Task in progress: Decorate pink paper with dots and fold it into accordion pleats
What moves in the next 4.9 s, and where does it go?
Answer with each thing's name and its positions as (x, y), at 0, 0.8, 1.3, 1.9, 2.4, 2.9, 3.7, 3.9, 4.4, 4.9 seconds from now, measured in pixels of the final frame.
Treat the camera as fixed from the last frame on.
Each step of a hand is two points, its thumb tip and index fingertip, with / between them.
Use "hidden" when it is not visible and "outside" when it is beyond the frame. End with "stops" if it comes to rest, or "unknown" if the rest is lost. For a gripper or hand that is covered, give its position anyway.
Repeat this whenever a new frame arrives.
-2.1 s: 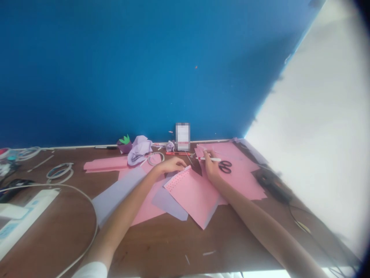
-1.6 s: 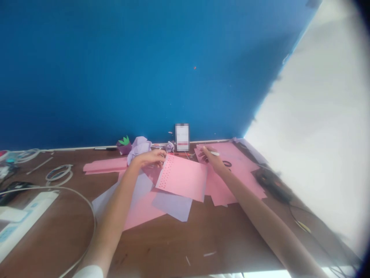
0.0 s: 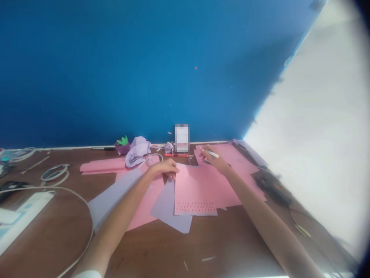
white marker pen: (210, 153) (212, 152) (208, 155) (211, 157) (211, 158) (201, 158) (187, 168) stops
left hand: (182, 173)/(177, 173) (201, 180)/(201, 184) unknown
right hand: (202, 150)/(201, 153) (205, 146)/(201, 153) (204, 149)/(201, 156) (205, 152)/(203, 155) (205, 152)/(203, 154) (192, 156)/(193, 159) (179, 168)/(183, 169) (179, 168)/(182, 170) (181, 168)/(184, 170) (182, 168)/(184, 170)

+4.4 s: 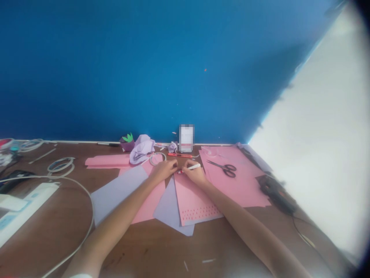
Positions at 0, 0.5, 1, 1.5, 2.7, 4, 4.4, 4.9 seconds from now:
white marker pen: (191, 168) (192, 167) (193, 167) (195, 166) (193, 167) (198, 166) stops
left hand: (179, 168)/(176, 167) (179, 168)/(176, 167) (178, 168)/(176, 167) (178, 169)/(177, 168) (179, 175)/(180, 171) (180, 175)/(182, 171) stops
right hand: (184, 168)/(187, 170) (185, 168)/(187, 170) (186, 167)/(188, 169) (188, 167)/(191, 169) (187, 169)/(189, 170) (191, 167)/(193, 169) stops

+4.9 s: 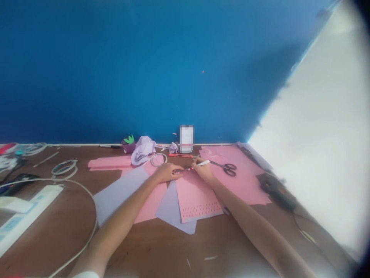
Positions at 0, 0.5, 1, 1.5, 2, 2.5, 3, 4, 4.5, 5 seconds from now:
white marker pen: (200, 164) (201, 164) (203, 164) (203, 163) (204, 163) (206, 163) (207, 162) (208, 162) (210, 161) (212, 160)
right hand: (194, 165)/(196, 167) (195, 166)/(196, 167) (197, 164)/(198, 166) (196, 165)/(198, 166) (198, 164)/(201, 166) (200, 163)/(202, 165) (201, 164)/(203, 165) (202, 163)/(205, 165) (204, 162)/(207, 164) (206, 162)/(209, 163)

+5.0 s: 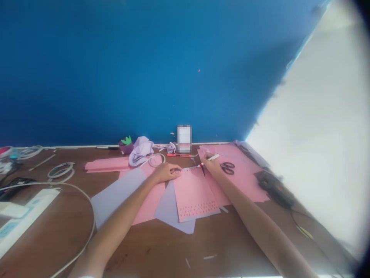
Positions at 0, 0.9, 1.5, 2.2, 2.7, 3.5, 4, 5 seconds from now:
left hand: (179, 174)/(181, 170) (180, 174)/(181, 171) (180, 174)/(181, 170) (180, 174)/(181, 170) (180, 174)/(181, 170) (204, 189)/(204, 185) (203, 187)/(205, 179) (201, 186)/(204, 181)

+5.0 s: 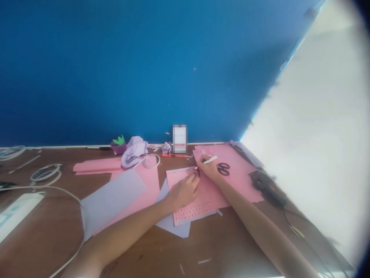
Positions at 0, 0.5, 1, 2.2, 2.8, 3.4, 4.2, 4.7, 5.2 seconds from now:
white marker pen: (208, 161) (207, 162) (205, 163) (204, 163) (202, 165) (201, 165) (201, 165) (199, 166) (198, 166)
left hand: (196, 187)/(199, 182) (195, 187)/(199, 182) (195, 187)/(196, 186) (194, 187)/(194, 187) (194, 187)/(194, 187) (191, 188)/(193, 186) (191, 189)/(193, 187) stops
right hand: (200, 163)/(203, 165) (199, 164)/(202, 166) (197, 165)/(200, 167) (196, 163)/(199, 167) (196, 167)/(199, 168) (194, 164)/(197, 168) (194, 166)/(197, 168) (192, 167)/(195, 169) (191, 166)/(194, 168)

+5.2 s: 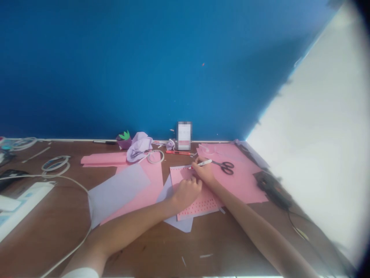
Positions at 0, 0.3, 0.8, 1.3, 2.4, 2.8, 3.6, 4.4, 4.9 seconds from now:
white marker pen: (202, 164) (201, 164) (202, 164) (200, 166) (197, 167) (197, 166) (197, 165) (193, 167) (190, 169)
left hand: (194, 186)/(196, 186) (194, 186)/(196, 185) (193, 186)/(192, 183) (191, 189)/(192, 178) (192, 189)/(191, 176) (191, 188)/(190, 176) (191, 189)/(188, 181) stops
right hand: (195, 164)/(198, 166) (195, 165)/(197, 166) (195, 163)/(197, 167) (192, 166)/(196, 168) (191, 167)/(193, 168) (189, 165)/(192, 168) (189, 163)/(192, 168) (186, 167)/(189, 169) (184, 169)/(187, 170)

